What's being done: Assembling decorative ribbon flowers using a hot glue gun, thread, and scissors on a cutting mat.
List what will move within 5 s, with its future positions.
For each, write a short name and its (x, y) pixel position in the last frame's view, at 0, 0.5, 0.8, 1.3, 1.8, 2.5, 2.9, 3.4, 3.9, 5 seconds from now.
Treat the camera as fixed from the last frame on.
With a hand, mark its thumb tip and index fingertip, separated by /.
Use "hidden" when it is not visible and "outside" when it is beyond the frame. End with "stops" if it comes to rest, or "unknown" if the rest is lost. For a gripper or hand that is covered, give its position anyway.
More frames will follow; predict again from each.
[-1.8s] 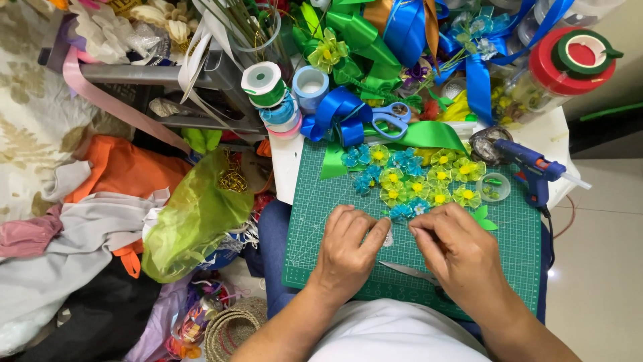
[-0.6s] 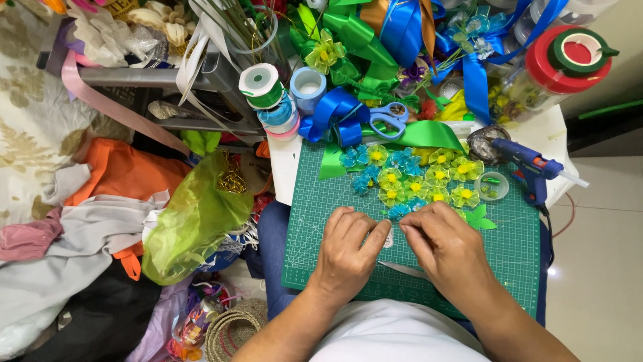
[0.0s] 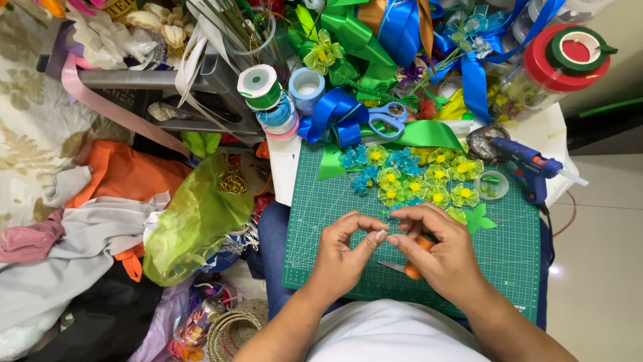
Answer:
silver needle threader: (380, 235) (371, 237) (373, 237) (378, 229) hidden hidden hidden hidden (388, 65) (399, 64)
orange thread spool: (418, 256) (417, 254) (416, 251) (418, 244) (444, 137) (408, 88) (407, 85) hidden hidden hidden
sewing needle with orange thread: (390, 227) (385, 229) (387, 228) (390, 221) hidden hidden hidden hidden hidden (420, 66)
left hand: (381, 231)/(386, 230) (381, 231)/(381, 228) (387, 231)/(387, 226) (385, 226)/(386, 223) (420, 122)/(423, 119) (393, 74)/(398, 66) (389, 75)/(394, 67) (391, 76)/(395, 70) (401, 66)/(403, 60) (410, 72)/(416, 61)
right hand: (391, 238)/(392, 216) (390, 234)/(387, 222) (392, 228)/(388, 223) (396, 221)/(393, 222) (443, 105)/(444, 104) (412, 52)/(410, 54) (410, 55)/(407, 57) (409, 71)/(409, 71) (410, 90)/(410, 90) (424, 72)/(424, 56)

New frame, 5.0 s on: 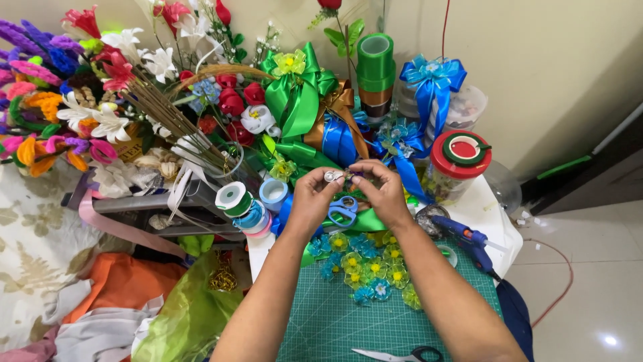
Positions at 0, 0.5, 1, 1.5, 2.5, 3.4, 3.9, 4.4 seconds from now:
silver needle threader: (332, 176) (337, 176) (334, 172) (328, 164) (332, 174) (333, 160) (338, 153) (351, 141)
sewing needle with orange thread: (348, 176) (352, 175) (351, 179) (354, 189) (349, 176) (360, 165) (355, 181) (368, 174)
left hand: (343, 180)/(345, 172) (349, 181)/(351, 173) (345, 175)/(346, 168) (338, 166)/(340, 159) (343, 178)/(344, 171) (345, 167)/(345, 163) (345, 162)/(346, 162) (353, 153)/(354, 150)
right hand: (352, 179)/(349, 169) (356, 175)/(360, 176) (355, 181)/(358, 184) (358, 190)/(358, 189) (353, 181)/(347, 162) (368, 167)/(368, 163) (354, 185)/(355, 179) (369, 177)/(371, 173)

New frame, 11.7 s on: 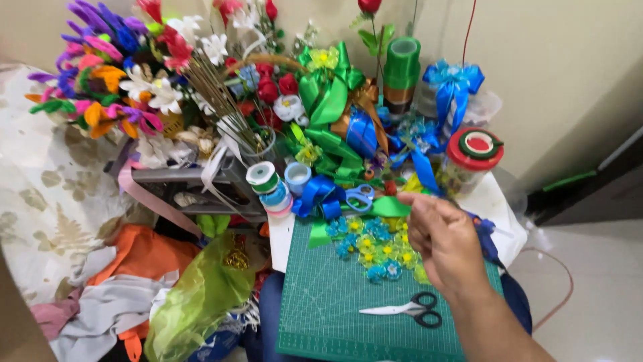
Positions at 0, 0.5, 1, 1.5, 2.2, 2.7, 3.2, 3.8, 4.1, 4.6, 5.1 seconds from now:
sewing needle with orange thread: (399, 196) (474, 252) (507, 283) (540, 314) (409, 281) (396, 283) (383, 278) (367, 272) (366, 273) (367, 272) (397, 277)
right hand: (417, 202)/(401, 192) (484, 263)/(482, 254) (623, 308)/(628, 320) (569, 322)/(561, 312) (414, 287)/(411, 281) (419, 286)/(417, 282) (424, 285)/(423, 282) (430, 285)/(430, 280) (431, 284)/(430, 279) (434, 284)/(434, 280) (424, 282)/(423, 272)

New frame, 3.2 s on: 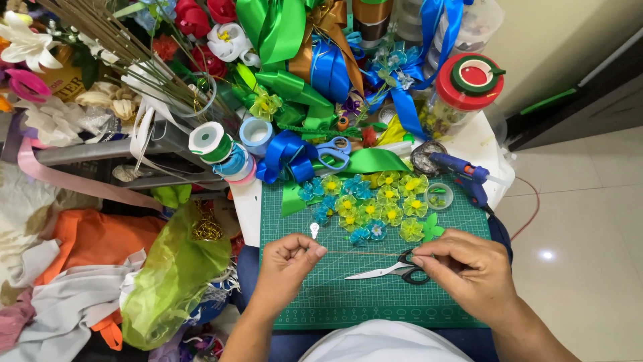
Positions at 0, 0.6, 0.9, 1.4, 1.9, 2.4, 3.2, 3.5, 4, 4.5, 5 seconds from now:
sewing needle with orange thread: (369, 252) (350, 246) (349, 247) (350, 245) (385, 252) (396, 266) (388, 251) (388, 251) (376, 251) (361, 261) (348, 265)
left hand: (322, 249)/(319, 258) (276, 236)/(276, 246) (274, 239)/(275, 248) (273, 237)/(274, 247) (303, 241)/(285, 204) (395, 268)/(399, 262) (385, 250)/(385, 254) (386, 251)/(385, 257) (370, 250)/(387, 245) (357, 259)/(360, 264) (343, 270)/(345, 269)
right hand: (416, 259)/(416, 255) (423, 257)/(423, 252) (424, 256)/(423, 251) (428, 256)/(428, 251) (416, 254)/(415, 245) (400, 269)/(394, 262) (395, 257)/(390, 243) (391, 249)/(390, 250) (388, 255)/(389, 249) (369, 260)/(364, 258) (354, 263)/(352, 264)

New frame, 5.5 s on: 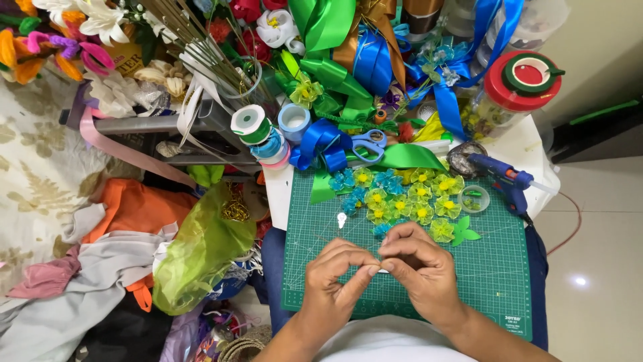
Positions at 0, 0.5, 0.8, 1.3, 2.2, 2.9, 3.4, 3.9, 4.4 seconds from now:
sewing needle with orange thread: (381, 264) (383, 261) (383, 252) (384, 250) (378, 249) (375, 248) (374, 247) (371, 245) (378, 250)
left hand: (377, 267)/(378, 267) (380, 267)/(383, 263) (383, 258)/(381, 255) (380, 262)/(378, 241) (373, 256)/(375, 251) (373, 251)/(374, 251) (371, 249)/(374, 251) (361, 246)/(363, 243) (379, 258)/(377, 244)
right hand: (385, 264)/(380, 253) (388, 261)/(383, 255) (389, 248)/(382, 248) (382, 250)/(373, 252) (384, 244)/(380, 248) (382, 246)/(375, 247) stops

